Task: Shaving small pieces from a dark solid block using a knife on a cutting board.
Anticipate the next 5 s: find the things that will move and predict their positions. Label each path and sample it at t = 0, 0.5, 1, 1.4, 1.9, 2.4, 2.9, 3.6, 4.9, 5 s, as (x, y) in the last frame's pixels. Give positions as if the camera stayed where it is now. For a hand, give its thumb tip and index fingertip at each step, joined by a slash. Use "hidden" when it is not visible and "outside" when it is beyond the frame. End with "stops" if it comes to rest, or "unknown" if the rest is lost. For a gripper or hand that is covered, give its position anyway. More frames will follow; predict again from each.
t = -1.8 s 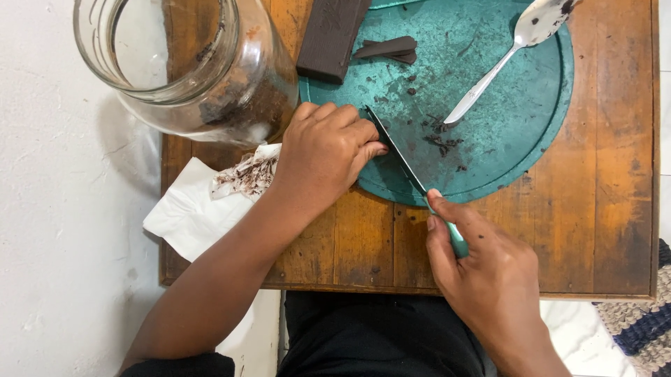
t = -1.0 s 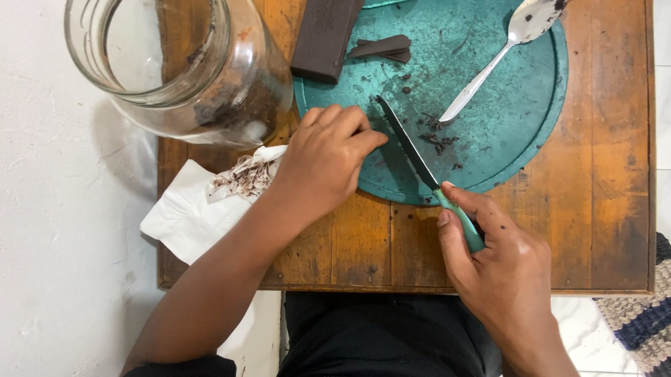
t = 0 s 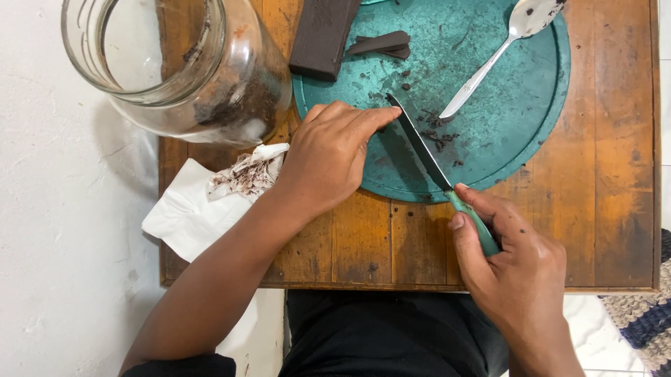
knife with mint-green handle: (441, 179) (432, 184) (422, 189) (416, 188) (415, 187) (412, 185) (443, 183) (440, 178) (392, 156) (391, 154)
left hand: (360, 135)/(395, 114) (373, 164)/(400, 122) (356, 167)/(385, 110) (361, 171)/(386, 113) (363, 172)/(386, 116) (364, 174)/(387, 116) (364, 170)/(386, 126) (362, 167)/(384, 127) (390, 176)/(349, 191) (387, 175)/(347, 189)
right hand: (459, 216)/(461, 190) (452, 218)/(452, 197) (441, 225)/(444, 203) (438, 224)/(437, 202) (435, 222)/(437, 201) (433, 222)/(431, 208) (467, 216)/(464, 196) (463, 209)/(458, 194) (464, 111)/(439, 62) (467, 112)/(441, 75)

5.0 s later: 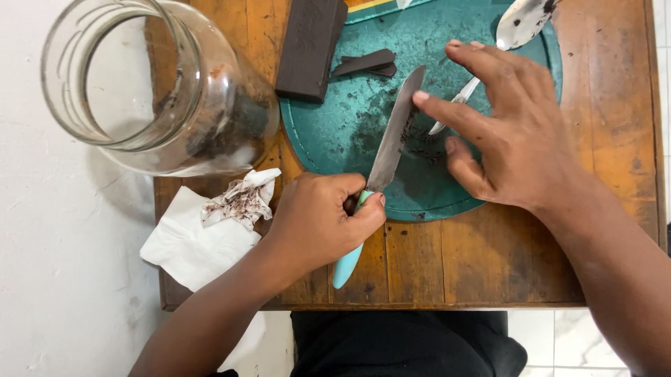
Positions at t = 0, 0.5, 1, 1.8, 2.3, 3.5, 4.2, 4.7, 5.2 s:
knife with mint-green handle: (377, 179) (379, 176) (378, 176) (379, 175) (382, 178) (402, 174) (397, 166) (392, 162) (375, 150)
left hand: (375, 199)/(334, 217) (377, 200)/(338, 217) (376, 199)/(336, 216) (375, 200)/(335, 215) (377, 202)/(337, 217) (394, 209)/(348, 226) (387, 207)/(345, 224) (383, 204)/(343, 222) (380, 188)/(361, 213)
right hand: (452, 133)/(422, 100) (440, 139)/(417, 122) (444, 144)/(414, 143) (461, 127)/(427, 131) (460, 120)/(439, 122) (428, 157)/(408, 152) (430, 146)/(427, 139) (430, 140)/(421, 132) (425, 167)/(428, 141)

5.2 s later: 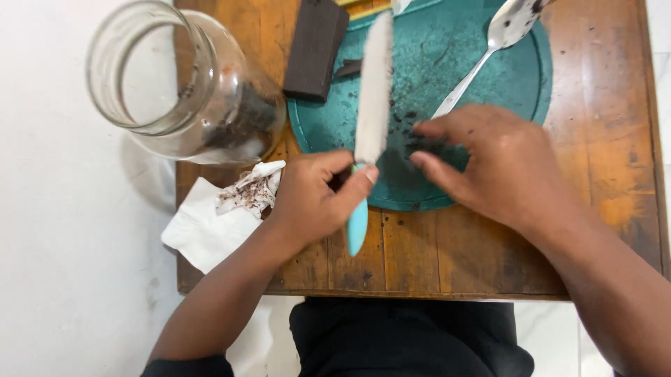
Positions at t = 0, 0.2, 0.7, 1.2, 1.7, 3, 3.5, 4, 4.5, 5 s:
knife with mint-green handle: (369, 138) (364, 96) (466, 48) (480, 40) (483, 34) (403, 171) (400, 176) (399, 180) stops
thin dark chocolate slice: (351, 67) (351, 67) (377, 70) (366, 74) (368, 89) (349, 132) (344, 135) stops
left hand: (373, 173)/(356, 197) (384, 129)/(343, 167) (388, 79)/(378, 58) (358, 84)/(357, 68) (360, 100)/(362, 87) (353, 166)/(352, 140) (366, 181)/(356, 152) (360, 178)/(354, 152) stops
right hand: (417, 156)/(420, 131) (381, 206)/(386, 130) (490, 126)/(471, 97) (507, 96)/(493, 79) (509, 92)/(497, 73) (427, 206)/(414, 174) (422, 211)/(408, 176) (432, 223)/(406, 180) (431, 219)/(407, 182) (423, 219)/(400, 185)

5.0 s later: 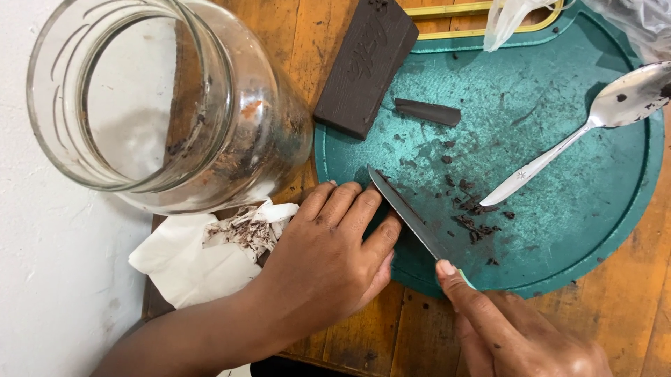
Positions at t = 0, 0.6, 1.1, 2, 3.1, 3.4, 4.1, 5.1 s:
knife with mint-green handle: (433, 252) (427, 241) (417, 223) (422, 240) (421, 241) (415, 230) (437, 243) (439, 244)
thin dark chocolate slice: (386, 206) (386, 203) (384, 203) (383, 206) (386, 206) (386, 202) (394, 209) (401, 203)
left hand: (393, 252)/(390, 220) (391, 254)/(391, 216) (386, 254)/(394, 215) (387, 254)/(389, 221) (383, 253)/(389, 216) (381, 260)/(390, 217) (378, 252)/(395, 220) (407, 271)/(406, 216)
right hand: (458, 308)/(441, 263) (455, 303)/(435, 258) (441, 282)/(423, 242) (456, 302)/(438, 256) (450, 300)/(432, 255) (436, 303)/(424, 247) (471, 300)/(456, 261) (475, 310)/(455, 261)

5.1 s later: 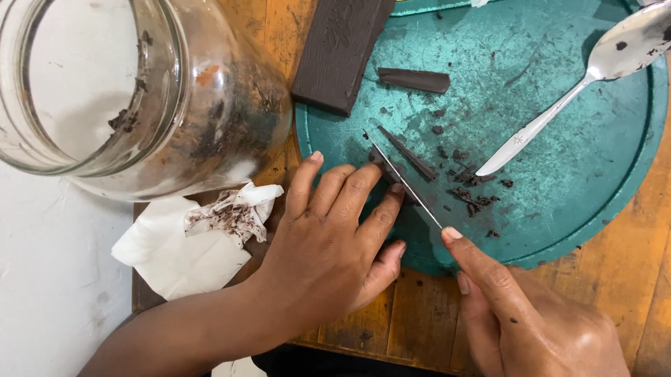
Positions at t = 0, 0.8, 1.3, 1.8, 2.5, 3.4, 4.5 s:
knife with mint-green handle: (434, 219) (436, 225) (434, 224) (414, 207) (427, 225) (426, 223) (451, 212)
right hand: (474, 285)/(451, 236) (484, 290)/(449, 239) (468, 294)/(444, 240) (439, 266)/(422, 225) (460, 288)/(441, 240) (466, 286)/(439, 238) (482, 280)/(465, 239)

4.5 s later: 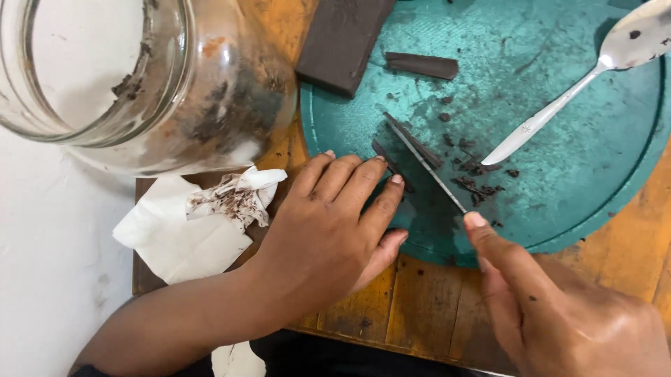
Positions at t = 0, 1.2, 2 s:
knife with mint-green handle: (454, 200) (435, 218) (422, 204)
right hand: (483, 268)/(467, 227) (463, 283)/(449, 237) (444, 269)/(426, 222)

